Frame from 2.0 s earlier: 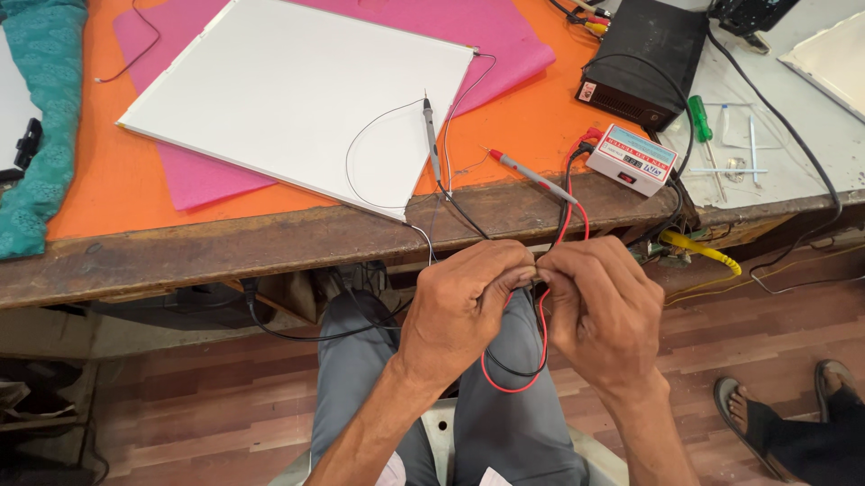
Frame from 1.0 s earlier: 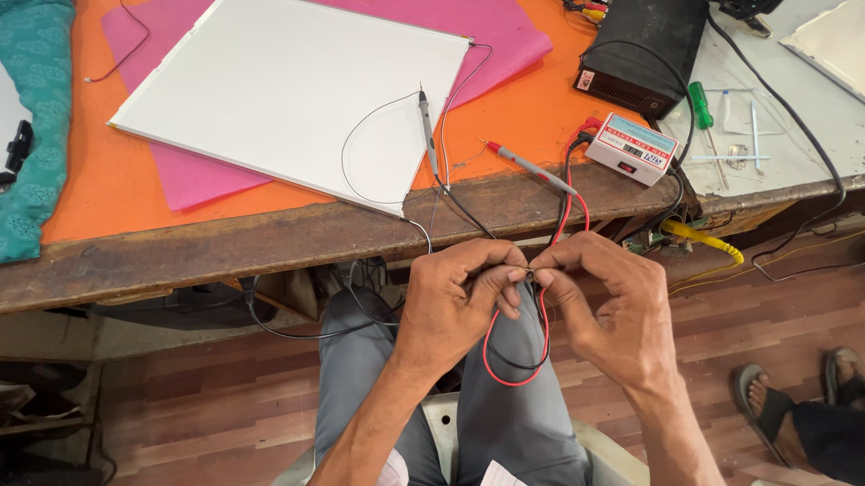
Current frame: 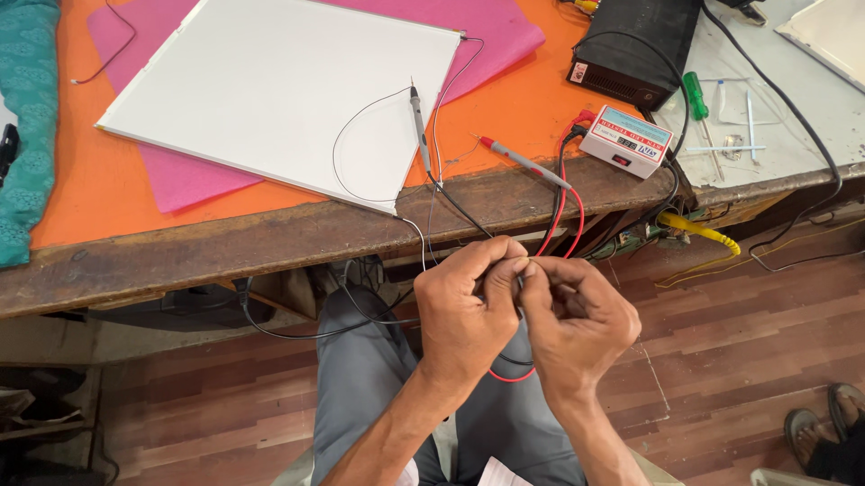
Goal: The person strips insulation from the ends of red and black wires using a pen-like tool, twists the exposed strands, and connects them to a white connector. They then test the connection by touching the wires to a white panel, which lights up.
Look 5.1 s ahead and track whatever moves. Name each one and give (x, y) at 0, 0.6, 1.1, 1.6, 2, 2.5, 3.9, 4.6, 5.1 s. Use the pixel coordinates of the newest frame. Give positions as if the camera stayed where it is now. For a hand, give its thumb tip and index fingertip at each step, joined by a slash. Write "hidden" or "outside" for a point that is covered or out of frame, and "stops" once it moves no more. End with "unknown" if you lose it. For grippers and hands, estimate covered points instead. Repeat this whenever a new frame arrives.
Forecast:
left hand: (515, 254)/(517, 250) (498, 272)/(514, 259) (504, 256)/(512, 260) (501, 263)/(518, 255) (507, 255)/(518, 255) (508, 259)/(520, 256) (514, 265)/(523, 261) (518, 265)/(528, 258) (510, 269)/(527, 258)
right hand: (535, 264)/(537, 262) (541, 275)/(545, 264) (544, 279)/(551, 261) (532, 274)/(528, 273) (537, 263)/(542, 259) (528, 290)/(521, 278) (544, 281)/(527, 287) (541, 284)/(541, 276) (541, 267)/(534, 281)

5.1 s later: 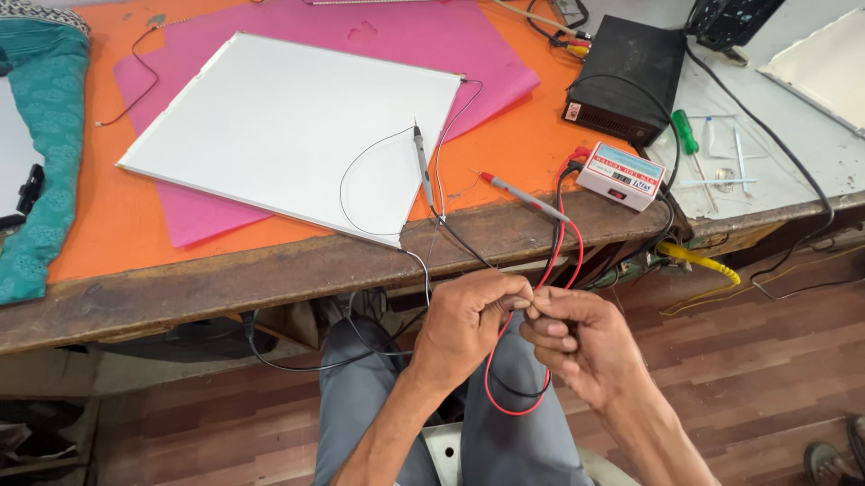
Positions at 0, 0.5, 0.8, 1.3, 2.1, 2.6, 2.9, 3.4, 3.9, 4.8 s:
thin black wire: (341, 186) (341, 186) (341, 186) (341, 186) (341, 186) (340, 178) (349, 181) (381, 203) (372, 202) (386, 193)
thin blue-grey wire: (431, 254) (443, 300) stops
left hand: (508, 299)/(524, 288) (452, 258)/(432, 206) (419, 265)/(399, 220) (392, 264)/(372, 219) (423, 242)/(422, 234) (373, 227)/(372, 225) (399, 227)/(403, 215) (443, 244)/(466, 221) (459, 225)/(466, 213) (468, 249)/(469, 249)
right hand: (538, 296)/(532, 311) (518, 228)/(519, 229) (524, 229)/(525, 220) (555, 205)/(554, 192) (553, 171)/(547, 172) (541, 171)/(549, 170) (537, 158)/(542, 156) (509, 183)/(497, 190) (483, 214)/(481, 220) (503, 215)/(504, 201)

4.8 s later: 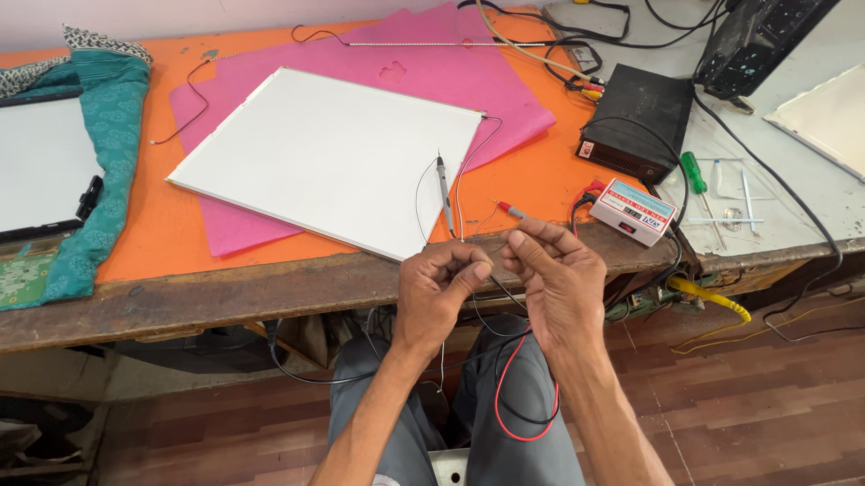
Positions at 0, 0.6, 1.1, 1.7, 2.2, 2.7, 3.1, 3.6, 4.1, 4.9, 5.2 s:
thin black wire: (416, 209) (397, 218) (413, 208) (419, 208) (424, 206) (425, 205) (426, 207) (422, 209) (426, 208) (416, 212) (412, 216)
left hand: (489, 265)/(489, 265) (480, 247)/(483, 242) (503, 259)/(501, 258) (488, 257)/(488, 252) (489, 261)/(490, 254) (489, 268)/(493, 264) (496, 278)/(501, 272) (491, 279)/(493, 279) (492, 277)/(495, 274) (495, 270)/(491, 267) (500, 290)/(499, 286)
right hand: (522, 235)/(523, 223) (508, 267)/(512, 248) (521, 266)/(523, 257) (516, 274)/(525, 247) (515, 272)/(515, 261) (515, 283)/(510, 266) (522, 282)/(520, 268) (514, 286)/(512, 274) (510, 283)/(509, 274) (508, 276)/(512, 269) (518, 300)/(517, 298)

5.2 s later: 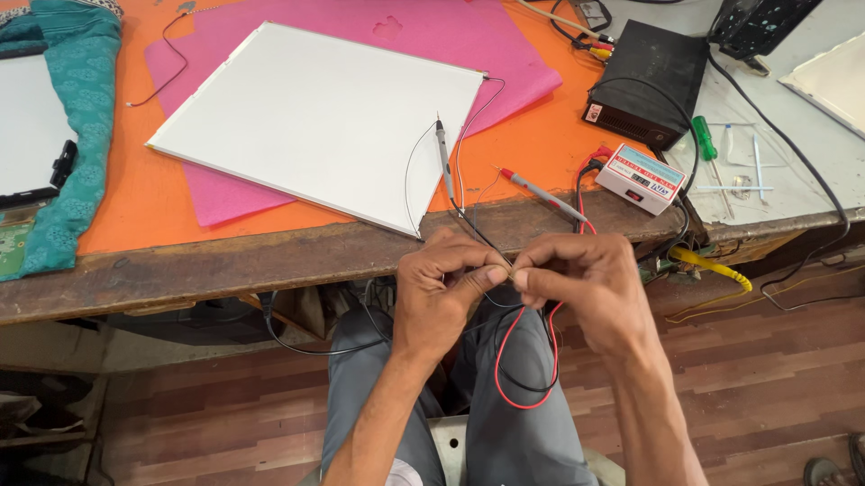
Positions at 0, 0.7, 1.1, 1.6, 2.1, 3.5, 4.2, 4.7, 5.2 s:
left hand: (502, 269)/(502, 264) (502, 255)/(500, 249) (499, 253)/(495, 249) (501, 272)/(498, 266) (500, 272)/(500, 267) (502, 273)/(500, 268) (502, 276)/(500, 270) (499, 277)/(497, 271) (507, 285)/(508, 283)
right hand: (521, 278)/(519, 276) (509, 265)/(511, 260) (514, 265)/(518, 260) (519, 283)/(523, 277) (517, 286)/(528, 279) (528, 283)/(533, 272) (513, 293)/(520, 279) (526, 291)/(509, 285) (519, 290)/(510, 294)

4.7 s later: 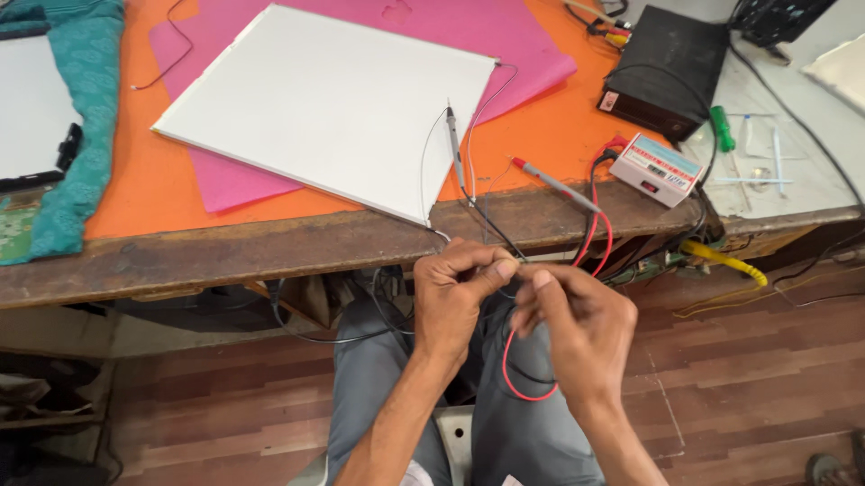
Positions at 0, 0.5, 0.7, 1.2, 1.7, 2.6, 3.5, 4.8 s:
thin black wire: (420, 175) (425, 172) (424, 168) (437, 169) (436, 172) (455, 112) (429, 159) (429, 160)
thin blue-grey wire: (504, 293) (504, 293) (504, 293) (504, 293) (504, 293) (495, 249) stops
panel cable with white connector: (472, 130) (472, 130) (472, 130) (472, 130) (472, 130) (497, 100) (523, 99) (509, 101)
left hand: (512, 265)/(510, 259) (520, 273)/(521, 271) (515, 265)/(515, 260) (518, 268)/(528, 262) (527, 276)/(531, 267) (483, 166)/(491, 158) (515, 199)/(526, 168) (501, 182)/(514, 165)
right hand: (540, 279)/(523, 273) (531, 279)/(522, 282) (529, 281)/(531, 271) (537, 269)/(543, 270) (535, 274)/(534, 275) (576, 272)/(569, 273) (555, 200)/(552, 202) (568, 191)/(562, 187)

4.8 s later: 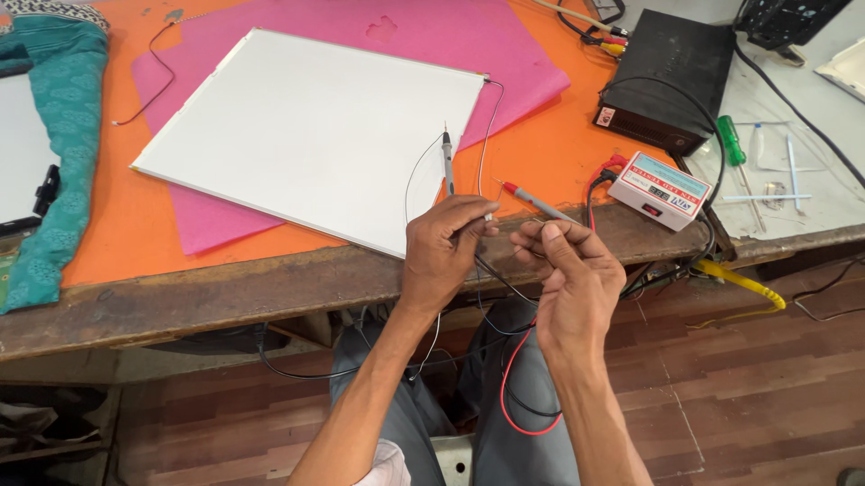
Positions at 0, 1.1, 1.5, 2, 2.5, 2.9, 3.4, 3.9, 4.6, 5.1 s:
left hand: (484, 219)/(496, 202) (501, 217)/(504, 197) (501, 220)/(506, 203) stops
right hand: (554, 228)/(548, 223) (558, 245)/(558, 242) (538, 236)/(542, 232) (531, 231)/(534, 228) (527, 229)/(528, 226) (525, 230)/(525, 225) (524, 233)/(525, 230) (520, 229)/(522, 225) (529, 225)/(529, 224) (520, 231)/(525, 229)

